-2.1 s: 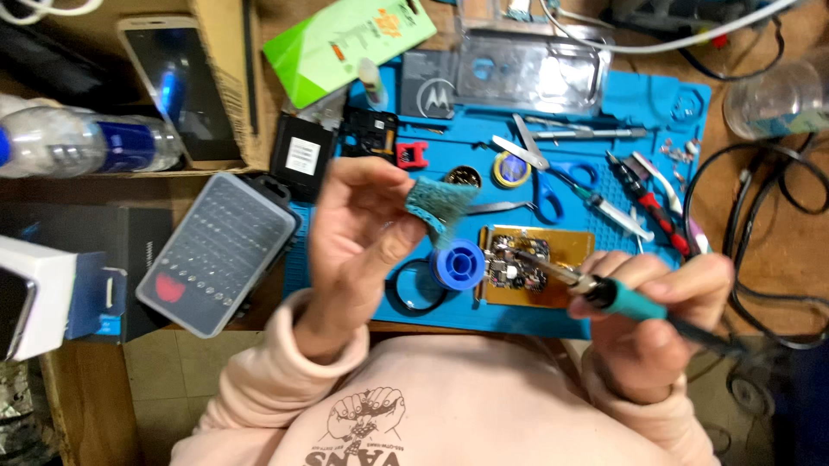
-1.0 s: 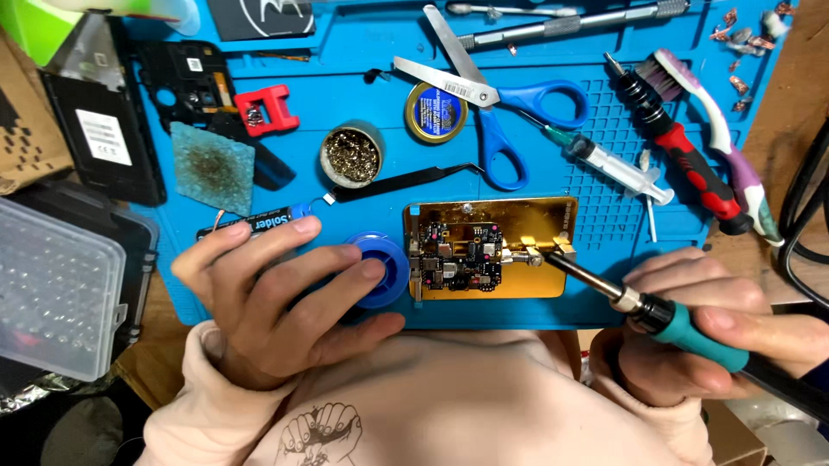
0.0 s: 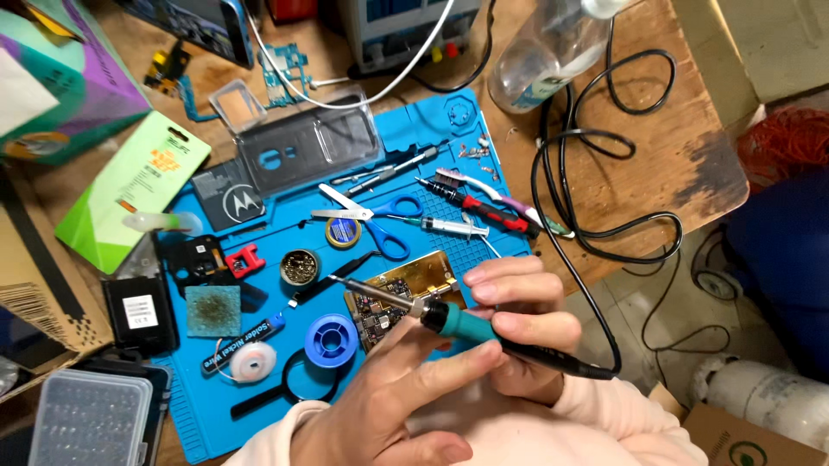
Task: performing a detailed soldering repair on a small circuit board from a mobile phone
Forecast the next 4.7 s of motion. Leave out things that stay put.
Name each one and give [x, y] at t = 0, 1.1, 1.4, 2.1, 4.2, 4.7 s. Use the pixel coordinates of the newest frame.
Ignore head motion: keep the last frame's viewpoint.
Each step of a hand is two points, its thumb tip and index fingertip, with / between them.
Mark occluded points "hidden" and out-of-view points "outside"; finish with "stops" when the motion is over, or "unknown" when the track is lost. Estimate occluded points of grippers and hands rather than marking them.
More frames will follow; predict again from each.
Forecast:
soldering iron with teal grip: [464, 325] outside [741, 143] [720, 139] hidden hidden
left hand: [462, 449]/[492, 351] [493, 461]/[525, 397] [482, 433]/[512, 392] [477, 428]/[499, 399] [316, 448]/[340, 440] [307, 449]/[339, 435]
right hand: [495, 353]/[505, 326] [783, 209]/[721, 213] [721, 173]/[731, 177] [721, 158]/[751, 157] unknown

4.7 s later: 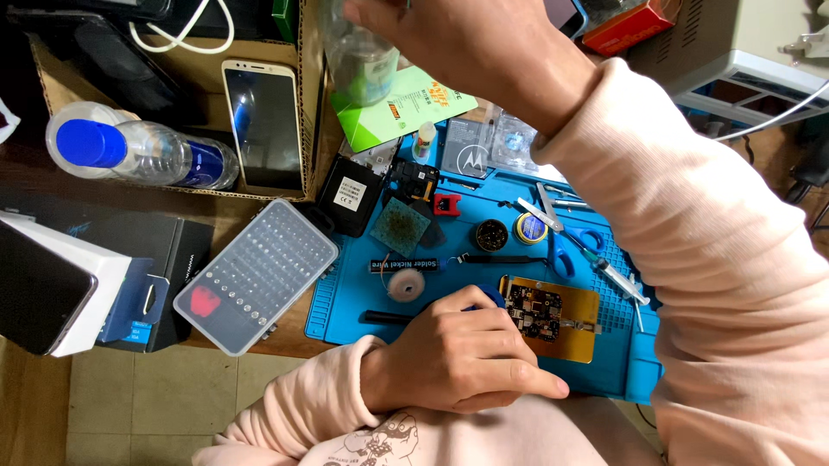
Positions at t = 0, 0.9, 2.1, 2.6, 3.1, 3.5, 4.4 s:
left hand: [536, 376]/[566, 381] [566, 388]/[587, 394] [575, 386]/[590, 385] [585, 390]/[600, 390] [585, 383]/[599, 383] [609, 395]/[622, 396] [600, 386]/[614, 385]

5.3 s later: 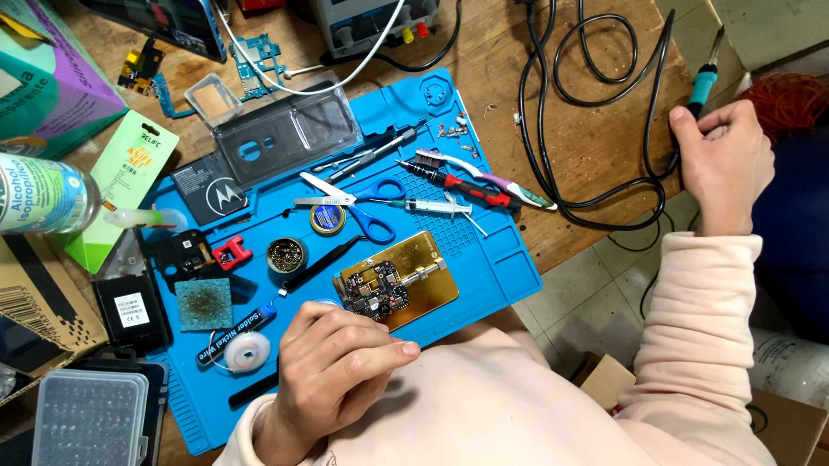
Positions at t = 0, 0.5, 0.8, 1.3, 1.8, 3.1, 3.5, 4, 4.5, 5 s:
blue solder spool: [325, 304] [325, 304] [325, 304] [325, 304] [309, 319] [186, 362] [271, 333] [271, 321] [296, 305] [296, 317]
flux syringe with green tip: [438, 207] [438, 207] [438, 207] [438, 207] [438, 207] [438, 207] [438, 207] [459, 224] [443, 247] [416, 272]
left hand: [398, 357]/[412, 347] [368, 395]/[394, 378] [304, 448]/[316, 404] [344, 327]/[303, 287] [310, 300]/[292, 281] [190, 369]/[182, 355] [279, 347]/[278, 335] [277, 334]/[277, 324] [298, 319]/[298, 321] [239, 295]/[165, 286]
right hand: [680, 110]/[706, 129] [563, 273]/[572, 268] [464, 287]/[472, 272] [398, 295]/[412, 255] [382, 318]/[385, 250] [422, 275]/[427, 256] [434, 210]/[448, 180] [436, 228]/[451, 218] [417, 258]/[432, 243] [394, 288]/[402, 270]

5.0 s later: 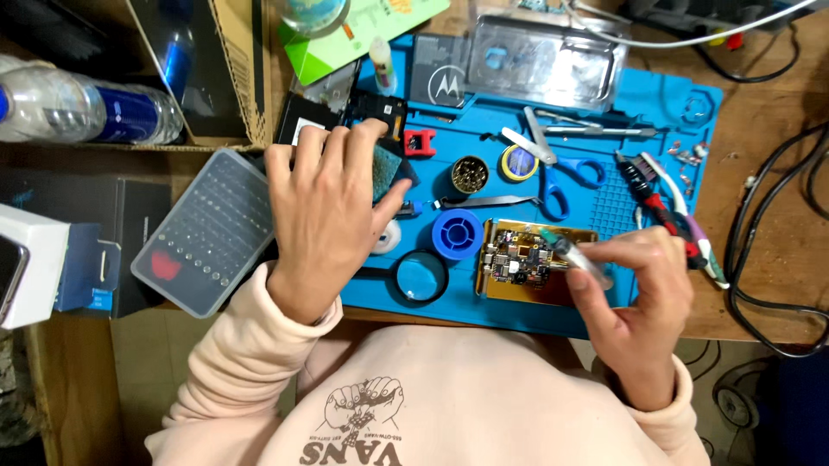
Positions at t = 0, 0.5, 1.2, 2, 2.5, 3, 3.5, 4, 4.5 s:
teal cleaning sponge: [385, 168] [418, 192] [488, 241] [488, 236] [450, 205] [498, 255] [497, 267] [456, 230] [454, 224]
flux syringe with green tip: [583, 263] [585, 257] [537, 284] [526, 294] [543, 301] [531, 296] [528, 302] [532, 311] [549, 303]
left hand: [414, 182]/[376, 134] [374, 159]/[392, 130] [437, 220]/[453, 183] [470, 249]/[453, 186] [424, 228]/[418, 172] [480, 273]/[478, 211] [487, 274]/[479, 208] [444, 239]/[415, 168] [438, 235]/[445, 183]
right hand: [576, 266]/[587, 254] [584, 262]/[596, 252] [542, 295]/[538, 284] [509, 297]/[534, 283] [536, 314]/[560, 296] [520, 306]/[549, 293] [514, 297]/[550, 299] [517, 309]/[554, 308] [536, 305]/[572, 296]

